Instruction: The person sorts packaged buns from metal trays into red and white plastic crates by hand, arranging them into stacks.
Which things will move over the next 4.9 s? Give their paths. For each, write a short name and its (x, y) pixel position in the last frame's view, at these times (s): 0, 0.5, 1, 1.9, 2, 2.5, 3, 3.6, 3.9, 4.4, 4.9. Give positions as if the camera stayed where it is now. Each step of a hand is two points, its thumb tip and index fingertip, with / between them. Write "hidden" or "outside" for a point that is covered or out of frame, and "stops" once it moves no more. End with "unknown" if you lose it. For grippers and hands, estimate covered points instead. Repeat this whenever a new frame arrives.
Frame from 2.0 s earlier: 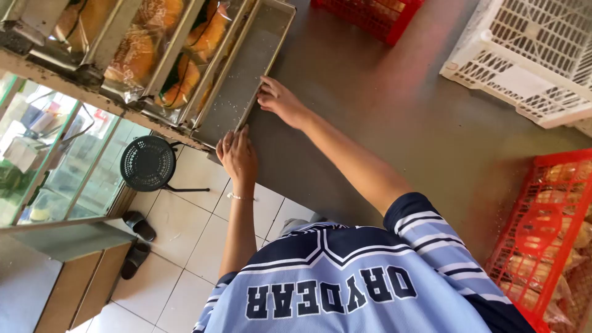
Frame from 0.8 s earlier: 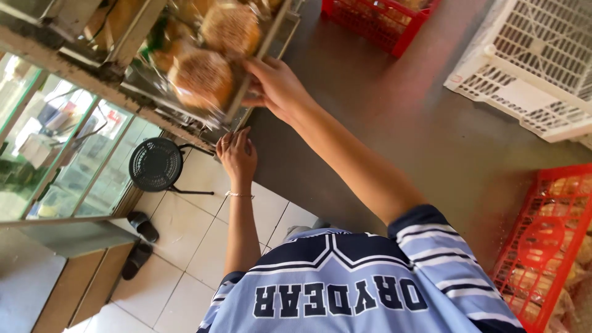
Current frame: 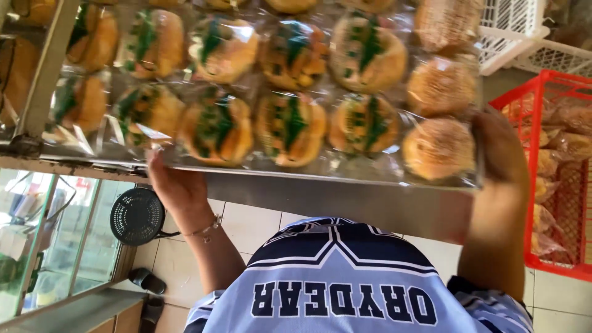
metal tray of packaged buns: (268, 79) (330, 107) (341, 115) (344, 138) (343, 137) (329, 127) (334, 130) (340, 128) (341, 129) (360, 135) (360, 135)
wrapped sesame bun: (441, 88) (512, 168) (509, 178) (475, 178) (473, 178) (453, 167) (452, 174) (450, 170) (450, 170) (443, 169) (492, 178)
wrapped sesame bun: (438, 148) (499, 221) (495, 229) (466, 223) (464, 223) (444, 208) (443, 212) (438, 208) stops
wrapped bun with striped topping: (448, 23) (529, 109) (529, 125) (484, 131) (483, 132) (463, 123) (461, 134) stops
wrapped bun with striped topping: hidden (530, 55) (530, 74) (482, 88) (481, 91) (464, 80) (461, 96) stops
bun in green-logo wrapper: (364, 124) (436, 186) (437, 195) (413, 196) (411, 198) (398, 186) stops
bun in green-logo wrapper: (367, 54) (452, 121) (453, 132) (422, 144) (421, 145) (406, 136) (409, 144) stops
left hand: (146, 165)/(159, 138) (260, 186)/(253, 159) (270, 191)/(266, 165) (272, 198)/(275, 181) (272, 198)/(276, 183) (266, 193)/(268, 183) (272, 195)/(272, 195) (314, 181)/(304, 185) (414, 165)/(419, 152) (436, 156)/(435, 148) (442, 157)/(457, 150)
right hand: (473, 117)/(461, 115) (531, 192)/(520, 177) (531, 210)/(529, 183) (499, 198)/(502, 179) (496, 200)/(499, 181) (475, 186)/(477, 165) (471, 192)/(472, 173) (473, 185)/(479, 174) (463, 184)/(470, 182) (456, 187)/(458, 186) (489, 204)/(495, 195)

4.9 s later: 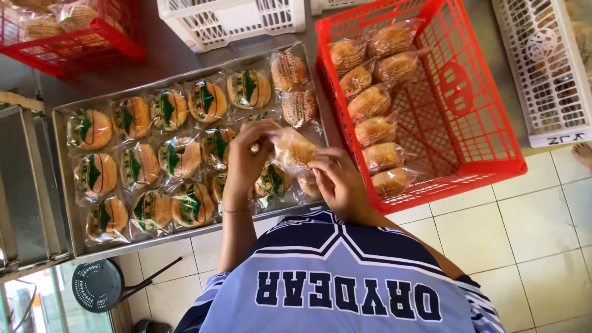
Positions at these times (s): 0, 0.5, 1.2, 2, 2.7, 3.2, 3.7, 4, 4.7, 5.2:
wrapped sesame bun: (294, 151) (441, 81) (413, 85) (408, 91) stops
wrapped sesame bun: (309, 186) (309, 186) (309, 186) (309, 186) (317, 174) (358, 160) (440, 113) (417, 123) (414, 122) (403, 117)
wrapped bun with striped topping: (299, 107) (299, 107) (299, 107) (299, 107) (299, 107) (299, 107) (299, 107) (299, 107) (299, 107) (304, 134)
left hand: (273, 141)/(279, 129) (403, 96)/(403, 83) (396, 91)/(400, 80) (318, 159)/(316, 154) (324, 163)/(325, 161) (341, 140)/(345, 130) (418, 113)/(419, 101) (401, 120)/(398, 113) (311, 73)/(303, 67) (317, 110)/(305, 105)
right hand: (317, 170)/(313, 162) (462, 90)/(464, 72) (423, 99)/(427, 75) (435, 114)/(432, 98) (396, 170)/(392, 158) (385, 181)/(383, 164) (463, 117)/(469, 104) (435, 126)/(438, 118) (439, 130)/(442, 121) (450, 121)/(452, 114)

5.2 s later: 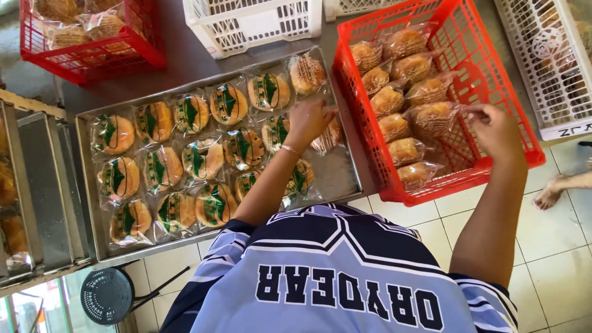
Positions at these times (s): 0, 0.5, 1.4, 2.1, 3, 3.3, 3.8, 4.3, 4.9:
wrapped bun with striped topping: (326, 135) (326, 158) (367, 124) (454, 125) (435, 145) (441, 137) stops
wrapped bun with striped topping: (307, 74) (307, 74) (307, 74) (307, 74) (307, 74) (306, 73) (300, 80) (345, 11) (495, 137)
left hand: (336, 112)/(324, 108) (333, 137)/(334, 133) (330, 116)/(332, 111) (433, 143)/(449, 109) (420, 86)/(433, 79) (295, 40)/(300, 29) (300, 57)/(293, 54) (323, 8)/(321, 3) (463, 143)/(455, 135)
right hand: (469, 117)/(469, 111) (482, 110)/(477, 102) (380, 148)/(394, 123) (473, 123)/(478, 116) (456, 145)/(454, 142) (470, 145)/(465, 135) (476, 165)/(483, 154) (474, 165)/(482, 158) (519, 121)/(512, 121)

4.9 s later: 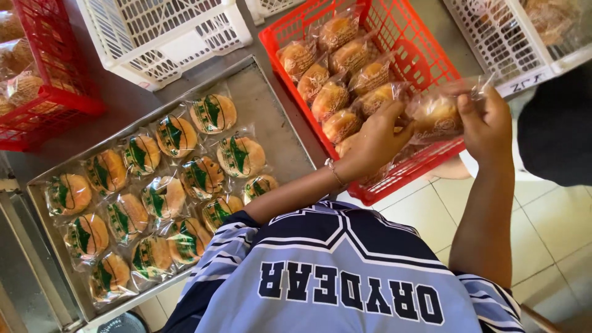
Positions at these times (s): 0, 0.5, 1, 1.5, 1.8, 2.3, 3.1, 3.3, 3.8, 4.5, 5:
wrapped bun with striped topping: (442, 113) (425, 111) (362, 117) (347, 121) (344, 122) (343, 124) (375, 129) (385, 129) (430, 91) (458, 108) (435, 115)
left hand: (413, 125)/(404, 119) (412, 114)/(405, 110) (336, 114)/(334, 115) (321, 123)/(305, 134) (312, 121)/(303, 137) (313, 133)/(303, 123) (357, 158)/(345, 109) (365, 157)/(356, 106) (423, 145)/(454, 126) (451, 125)/(435, 107) (427, 134)/(439, 100)
right hand: (459, 94)/(454, 95) (449, 99)/(445, 95) (386, 126)/(389, 108) (381, 133)/(381, 137) (381, 128)/(379, 139) (366, 135)/(370, 130) (409, 106)/(399, 103) (405, 112)/(407, 99) (459, 87)/(467, 78) (504, 94)/(499, 84) (489, 97)/(483, 89)

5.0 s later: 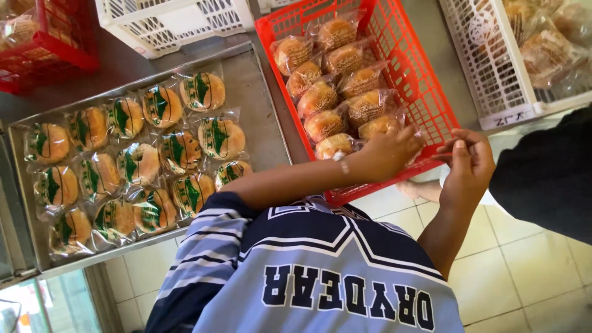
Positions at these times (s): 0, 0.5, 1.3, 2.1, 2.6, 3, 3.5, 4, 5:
wrapped bun with striped topping: (412, 146) (393, 154) (415, 165) (365, 161) stops
bun in green-logo wrapper: (233, 175) (233, 175) (233, 175) (233, 175) (239, 174) (264, 170) (256, 174) (331, 49) (354, 30)
left hand: (401, 163)/(420, 133) (388, 165)/(396, 149) (155, 179)/(154, 158) (182, 185)/(186, 167) (207, 191)/(208, 171) (202, 191)/(204, 173) (200, 193)/(201, 175) (194, 188)/(194, 173) (190, 188)/(190, 177)
right hand: (460, 141)/(456, 132) (405, 147)/(396, 136) (409, 152)/(417, 146) (244, 162)/(256, 146) (250, 163)/(263, 152) (292, 158)/(296, 147) (263, 168)/(273, 161) (338, 65)/(347, 43) (355, 6)/outside

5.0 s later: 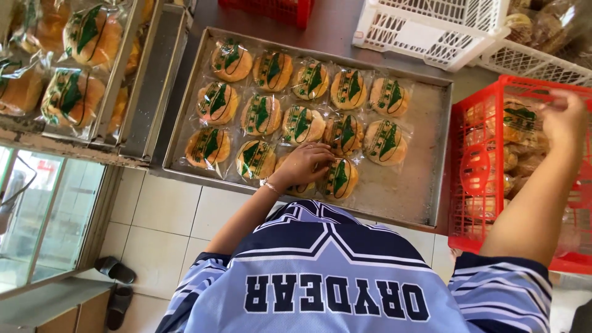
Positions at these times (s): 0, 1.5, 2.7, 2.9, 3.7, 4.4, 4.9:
bun in green-logo wrapper: (518, 120) (494, 109) stops
bun in green-logo wrapper: (385, 142) (385, 142) (385, 142) (390, 153) (559, 127) (498, 148) (496, 152)
left hand: (327, 170)/(334, 160) (172, 131)/(160, 118) (406, 129)/(405, 124) (402, 126)/(402, 125) (502, 92)/(498, 84) (376, 130)/(377, 120) (354, 163)/(353, 142)
right hand: (541, 105)/(554, 93) (453, 155)/(465, 150) (477, 137)/(472, 135) (485, 138)/(479, 137) (575, 126)/(567, 110) (506, 147)/(505, 141) (530, 135)/(551, 123)

